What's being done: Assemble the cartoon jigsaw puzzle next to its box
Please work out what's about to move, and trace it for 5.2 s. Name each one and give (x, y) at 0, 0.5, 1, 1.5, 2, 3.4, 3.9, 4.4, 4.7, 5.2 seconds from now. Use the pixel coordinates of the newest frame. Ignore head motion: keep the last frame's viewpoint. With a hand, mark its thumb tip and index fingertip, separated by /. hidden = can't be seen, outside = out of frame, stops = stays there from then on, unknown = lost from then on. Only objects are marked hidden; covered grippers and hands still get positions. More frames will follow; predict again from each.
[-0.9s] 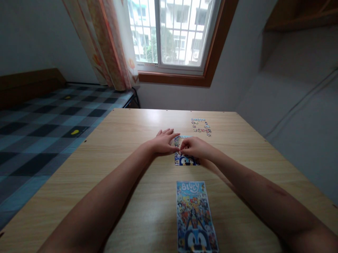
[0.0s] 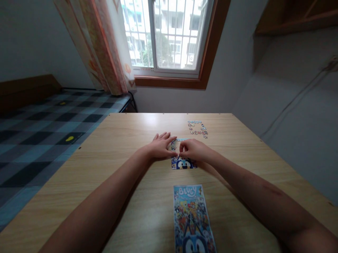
left hand: (178, 156)/(176, 138) (177, 155)/(176, 137) (180, 150)/(176, 133) (180, 153)/(178, 137) (178, 148)/(176, 136) (123, 126)/(111, 125) (118, 130)/(112, 130) (115, 130)/(109, 127) (112, 127)/(109, 126) (110, 129)/(110, 130)
right hand: (179, 155)/(181, 155) (179, 153)/(182, 153) (212, 118)/(210, 118) (212, 128)/(209, 121) (211, 129)/(208, 122) (227, 126)/(230, 124) (225, 125)/(228, 123) (221, 124)/(221, 118) (216, 120)/(216, 112) (217, 119)/(215, 111)

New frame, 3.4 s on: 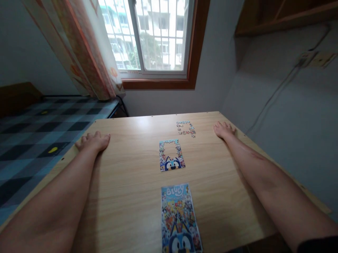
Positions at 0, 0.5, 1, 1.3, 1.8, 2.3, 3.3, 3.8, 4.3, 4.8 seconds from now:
small dark patterned jigsaw piece: (179, 129) (179, 129) (179, 129) (179, 129) (179, 129) (179, 129) hidden hidden hidden (169, 132)
left hand: (110, 133)/(98, 133) (106, 137)/(99, 138) (102, 138)/(96, 135) (98, 135)/(96, 134) (96, 137)/(97, 138) (99, 140)/(102, 141) (98, 139)/(101, 140) (99, 139)/(103, 140) (103, 138)/(103, 138) (102, 139)/(104, 139)
right hand: (215, 125)/(218, 122) (213, 123)/(216, 121) (210, 124)/(209, 118) (204, 120)/(203, 112) (204, 119)/(202, 111) (188, 123)/(185, 119) (175, 131)/(172, 130) (172, 131)/(174, 132) (170, 131)/(174, 129) (171, 131)/(170, 129)

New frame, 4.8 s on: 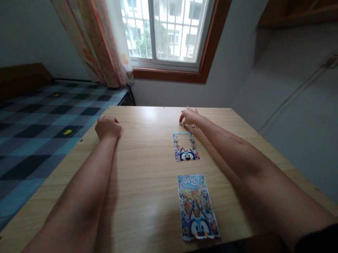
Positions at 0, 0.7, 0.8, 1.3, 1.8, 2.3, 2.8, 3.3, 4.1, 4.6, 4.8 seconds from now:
small dark patterned jigsaw piece: (181, 124) (180, 124) (179, 126) (187, 141) (184, 145) (182, 148) stops
left hand: (115, 124)/(117, 124) (114, 124)/(117, 125) (115, 125)/(117, 125) (124, 123)/(123, 122) (177, 140)/(174, 129) (179, 150)/(177, 134) (179, 150)/(177, 134) (178, 150)/(177, 134) (179, 150)/(177, 134) (176, 145)/(181, 140) (182, 147)/(185, 146)
right hand: (182, 122)/(181, 121) (182, 125)/(181, 124) (181, 127)/(180, 127) (189, 141)/(186, 141) (185, 148)/(185, 146) (185, 149)/(184, 149) (185, 149)/(183, 150) (185, 150)/(182, 150) (185, 150)/(182, 151) (204, 119)/(204, 122) (215, 118)/(213, 119)

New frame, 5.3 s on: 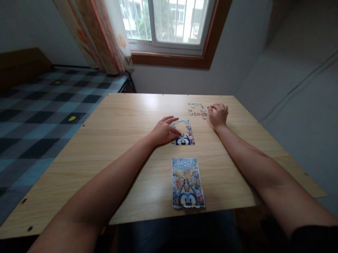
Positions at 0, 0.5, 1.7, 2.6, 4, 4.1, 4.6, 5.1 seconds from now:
small blue patterned jigsaw piece: (202, 108) (202, 108) (202, 108) (202, 108) (200, 107) (200, 108) (206, 111) (209, 114)
left hand: (178, 136)/(180, 135) (178, 135)/(180, 133) (157, 116)/(149, 123) (155, 113)/(150, 125) (157, 114)/(150, 123) (157, 113)/(150, 123) (158, 114)/(152, 123) (160, 115)/(154, 124)
right hand: (210, 108)/(209, 109) (214, 107)/(211, 108) (212, 114)/(209, 107) (211, 114)/(207, 108) (203, 106)/(200, 107) (204, 105)/(202, 107) (208, 110)/(209, 111) (210, 117)/(210, 116)

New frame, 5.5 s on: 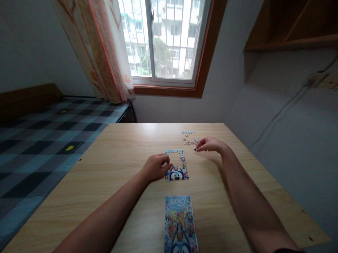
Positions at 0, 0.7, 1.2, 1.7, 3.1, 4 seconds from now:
small blue patterned jigsaw piece: (195, 150) (178, 167) stops
left hand: (170, 165)/(167, 167) (173, 171)/(176, 170) (173, 171)/(176, 170) (174, 170)/(179, 170) (166, 154)/(165, 155) (152, 144)/(149, 151)
right hand: (197, 151)/(197, 150) (183, 167)/(181, 167) (183, 168)/(181, 167) (182, 169)/(185, 164) (186, 155)/(194, 158) (189, 155)/(196, 162)

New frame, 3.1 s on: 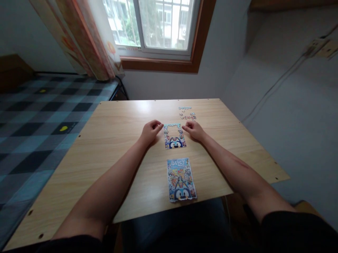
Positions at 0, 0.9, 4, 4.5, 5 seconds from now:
left hand: (163, 126)/(162, 128) (149, 118)/(146, 125) unknown
right hand: (182, 127)/(189, 129) (185, 127)/(191, 132) (196, 120)/(192, 118) (198, 120)/(196, 115) (199, 123)/(197, 122)

